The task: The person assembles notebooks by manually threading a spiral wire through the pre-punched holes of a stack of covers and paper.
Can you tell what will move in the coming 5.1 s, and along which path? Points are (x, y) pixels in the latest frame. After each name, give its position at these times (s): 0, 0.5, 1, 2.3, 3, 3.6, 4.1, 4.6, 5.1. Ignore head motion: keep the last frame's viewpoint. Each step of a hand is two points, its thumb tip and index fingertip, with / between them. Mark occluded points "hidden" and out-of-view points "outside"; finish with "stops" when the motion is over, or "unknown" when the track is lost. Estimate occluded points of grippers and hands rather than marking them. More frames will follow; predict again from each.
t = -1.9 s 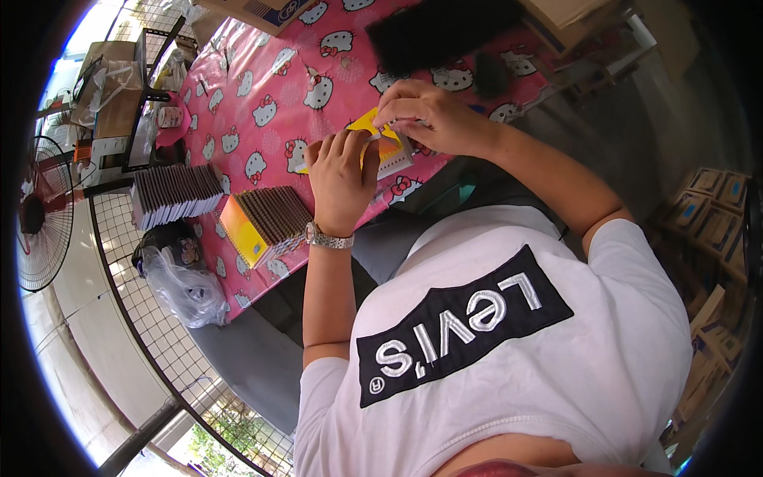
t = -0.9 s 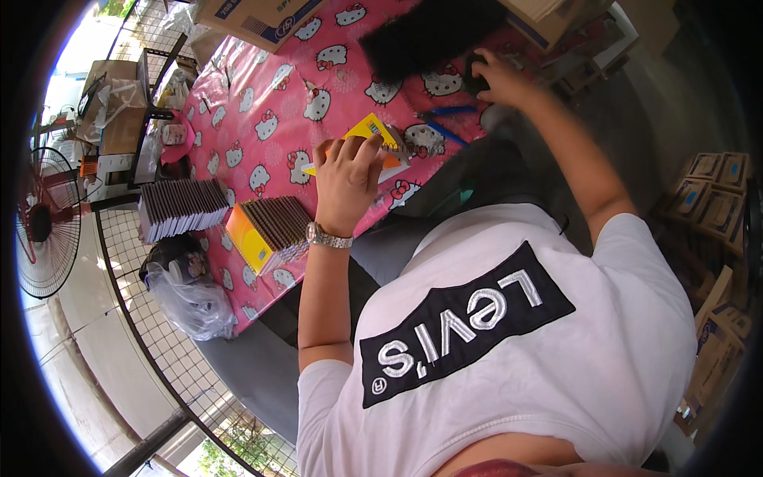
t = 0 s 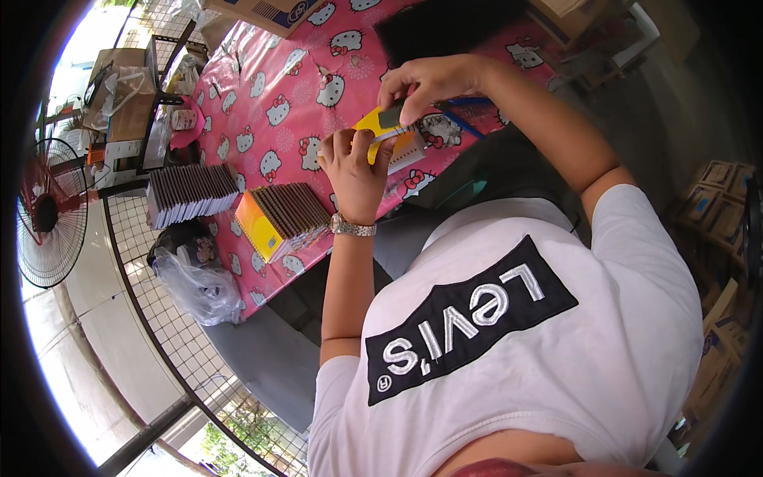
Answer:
yellow-orange notebook: (367, 142) (368, 141) (367, 147) (349, 149) (347, 155) (356, 141) (367, 130) stops
dark green rubber block: (392, 114) (385, 115) (362, 121) (490, 72) (490, 72) (490, 72) (466, 64) (331, 148) (491, 66)
spiral wire coil: (402, 129) (389, 133) (378, 139) (349, 142) (343, 149) (341, 141) (359, 119) (370, 125) (368, 120)
left hand: (391, 141)/(369, 133) (373, 147)/(356, 134) (359, 149)/(346, 140) (351, 153)/(342, 149) (352, 154)/(342, 151) (343, 153)/(334, 153) (342, 155)/(333, 148) (347, 157)/(340, 151) (348, 151)/(340, 142)
right hand: (403, 123)/(390, 118) (404, 117)/(380, 116) (384, 132)/(365, 123) (361, 134)/(357, 125) (365, 137)/(365, 130) (377, 123)/(356, 100) (454, 72)/(459, 49) (337, 136)/(337, 138) (480, 73)/(481, 51)

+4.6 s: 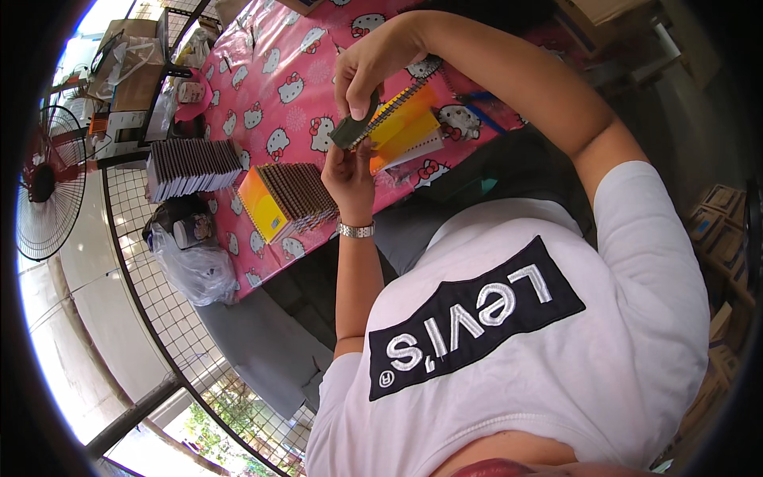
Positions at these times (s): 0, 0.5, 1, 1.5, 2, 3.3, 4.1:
yellow-orange notebook: (396, 118) (392, 116) (395, 112) (373, 113) (258, 206) stops
yellow-orange notebook: (405, 138) (405, 138) (405, 138) (405, 138) (405, 138) (406, 120) (390, 111)
dark green rubber block: (353, 126) (515, 64) (524, 61) stops
blue-handled pliers: (476, 107) (476, 107) (444, 124) (379, 161) (507, 110) stops
spiral wire coil: (390, 109) (388, 103) (382, 101) (370, 101) hidden hidden hidden
spiral wire coil: hidden hidden hidden hidden hidden (475, 78) (469, 97)
left hand: (363, 140)/(356, 132) (365, 133)/(357, 124) (365, 137)/(358, 128) (349, 152)/(341, 136) (251, 183)/(239, 166) (409, 150)/(410, 138) (374, 123)/(376, 105)
right hand: (357, 115)/(356, 118) (504, 70)/(506, 48) (450, 141)/(447, 101) (405, 170)/(395, 151) (454, 51)/(452, 32) (477, 87)/(460, 75) (455, 109)/(444, 90)

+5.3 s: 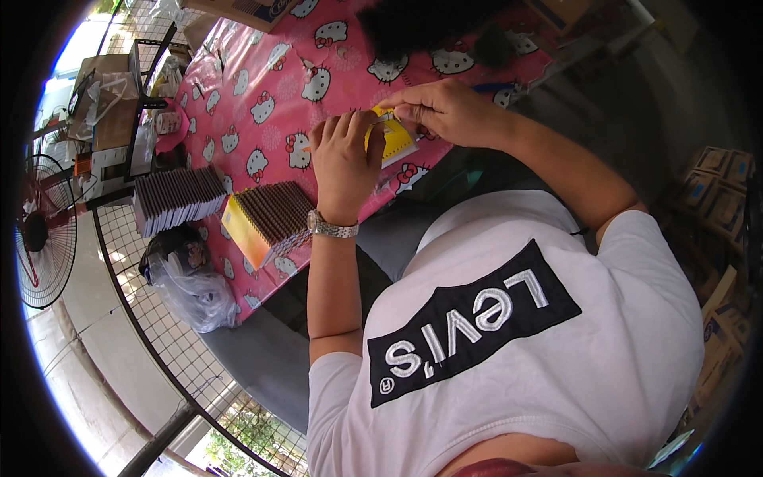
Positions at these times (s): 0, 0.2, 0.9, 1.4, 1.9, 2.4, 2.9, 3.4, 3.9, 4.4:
yellow-orange notebook: (354, 131) (358, 132) (363, 136) (365, 139) (362, 136) (362, 132) (347, 110) (348, 109) (224, 206) (243, 236)
dark green rubber block: (494, 49) (494, 49) (409, 115) (397, 106) (375, 113) (377, 96) (512, 44) stops
blue-handled pliers: (489, 89) (489, 89) (489, 89) (489, 89) (489, 89) (489, 89) (471, 105) (361, 162) (459, 91) hidden
spiral wire coil: (411, 114) (407, 125) (419, 135) (398, 135) (379, 128) (364, 126) (336, 106) (341, 107) (205, 220) (236, 248)
left hand: (375, 129)/(373, 113) (383, 133)/(382, 114) (380, 144)/(370, 131) (387, 142)/(368, 126) (355, 141)/(342, 124) (345, 138)/(333, 127) (324, 147)/(320, 137) (333, 152)/(324, 138) (235, 240)/(226, 233) (250, 263)/(244, 263)
right hand: (404, 123)/(384, 107) (399, 126)/(383, 98) (424, 116)/(403, 104) (418, 131)/(397, 116) (396, 118)/(379, 110) (393, 109)/(380, 96) (478, 112)/(477, 79) (379, 169)/(355, 134) (450, 95)/(447, 71) (372, 37)/(375, 25)

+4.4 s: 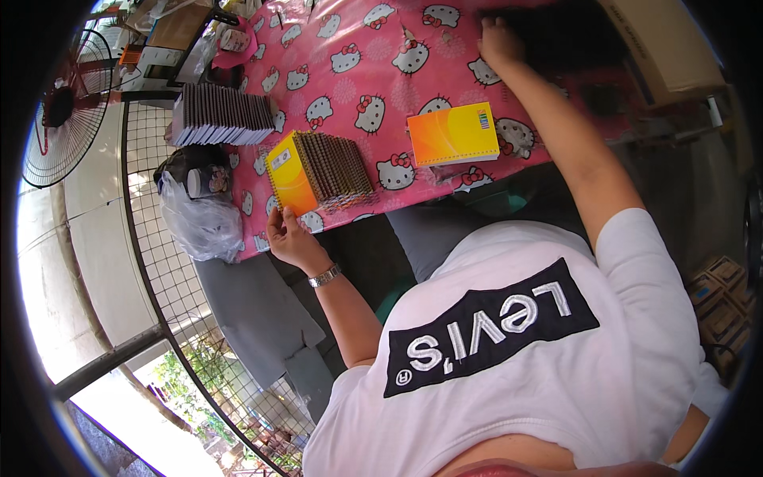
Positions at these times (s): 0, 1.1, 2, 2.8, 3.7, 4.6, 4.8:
yellow-orange notebook: (452, 135) (458, 126) (459, 124) (459, 124) (470, 126) (457, 127) (455, 128)
dark green rubber block: (602, 99) (602, 99) (602, 99) (602, 99) (598, 96) (513, 113) (497, 109)
spiral wire coil: hidden (523, 129) (522, 134) (513, 129) (517, 145) (487, 132) (467, 126)
left hand: (283, 205)/(276, 203) (457, 157)/(464, 147) (447, 143)/(465, 129) (473, 129)/(470, 119) (478, 144)/(482, 127) (457, 134)/(455, 117) (438, 128)/(432, 113)
right hand: (478, 34)/(484, 25) (525, 142)/(510, 124) (507, 137)/(487, 120) (509, 126)/(504, 118) (575, 88)/(588, 78) (512, 124)/(481, 113) (498, 107)/(470, 98)

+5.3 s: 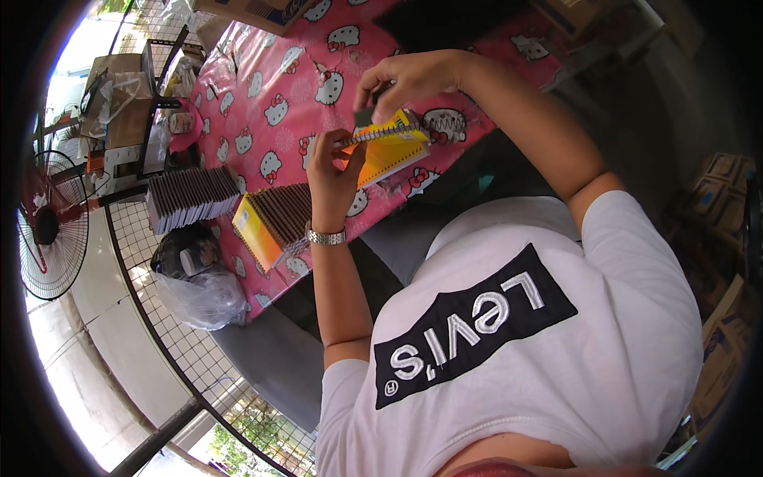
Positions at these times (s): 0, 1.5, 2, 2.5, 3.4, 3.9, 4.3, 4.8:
yellow-orange notebook: (376, 138) (365, 119) (247, 231) (256, 227) (253, 234) stops
yellow-orange notebook: (391, 157) (391, 157) (391, 157) (391, 157) (385, 140) stops
dark green rubber block: (368, 112) (527, 50) stops
blue-handled pliers: hidden (362, 173) (459, 109) (487, 102) stops
spiral wire coil: (380, 132) (353, 115) (251, 229) hidden hidden hidden hidden hidden
spiral wire coil: hidden hidden hidden hidden (458, 45) (420, 95) (404, 104) (389, 101)
left hand: (362, 144)/(349, 135) (341, 161)/(333, 146) (231, 236)/(229, 220) (251, 230)/(240, 220) (403, 165)/(391, 137) (399, 165)/(382, 144) stops
right hand: (385, 124)/(367, 117) (381, 182)/(366, 148) (461, 114)/(457, 90) (421, 24)/(425, 13) (459, 56)/(444, 41) (419, 105)/(407, 92) (412, 108)/(393, 103) (404, 105)/(392, 106)

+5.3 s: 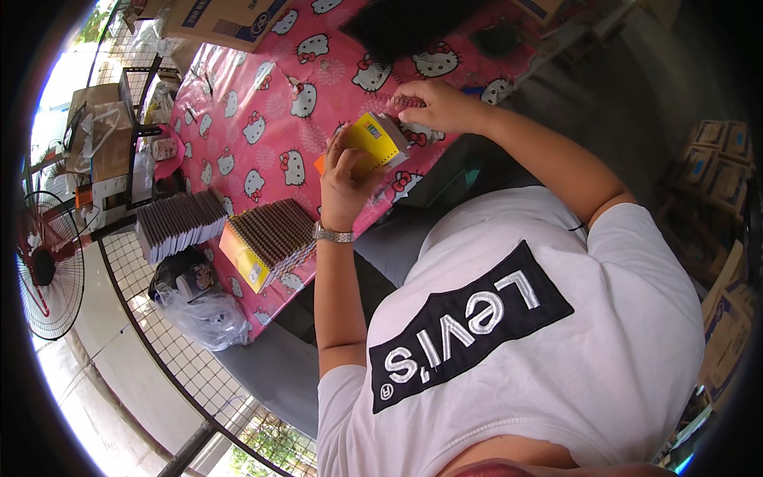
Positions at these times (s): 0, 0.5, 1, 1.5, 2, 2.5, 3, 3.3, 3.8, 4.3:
yellow-orange notebook: (364, 147) (356, 143) (347, 143) (347, 143) (352, 145) (355, 150) (359, 150) (359, 147) (360, 145) (350, 134)
dark green rubber block: (497, 41) (497, 41) (497, 41) (497, 41) (484, 44) (371, 118) (362, 126) (340, 125) (360, 82) (486, 47)
blue-handled pliers: (471, 92) (471, 92) (471, 92) (471, 92) (471, 92) (471, 92) (471, 92) (471, 92) (471, 92) (434, 114)
spiral wire coil: (408, 103) (404, 114) (402, 118) (401, 124) (410, 131) (394, 141) (377, 141) (365, 144) (357, 143) (333, 134)
left hand: (381, 167)/(364, 154) (369, 161)/(364, 150) (360, 142)/(358, 125) (370, 136)/(368, 120) (369, 146)/(360, 131) (382, 152)/(360, 140) (370, 152)/(346, 136) (340, 158)/(328, 145) (333, 159)/(323, 149) (319, 166)/(310, 157)
right hand: (402, 115)/(392, 105) (396, 118)/(383, 108) (398, 120)/(385, 113) (403, 125)/(382, 118) (454, 59)/(460, 41) (389, 120)/(365, 127) (382, 122)/(357, 123) (356, 130)/(340, 131) (373, 98)/(374, 78) (449, 124)/(439, 97)

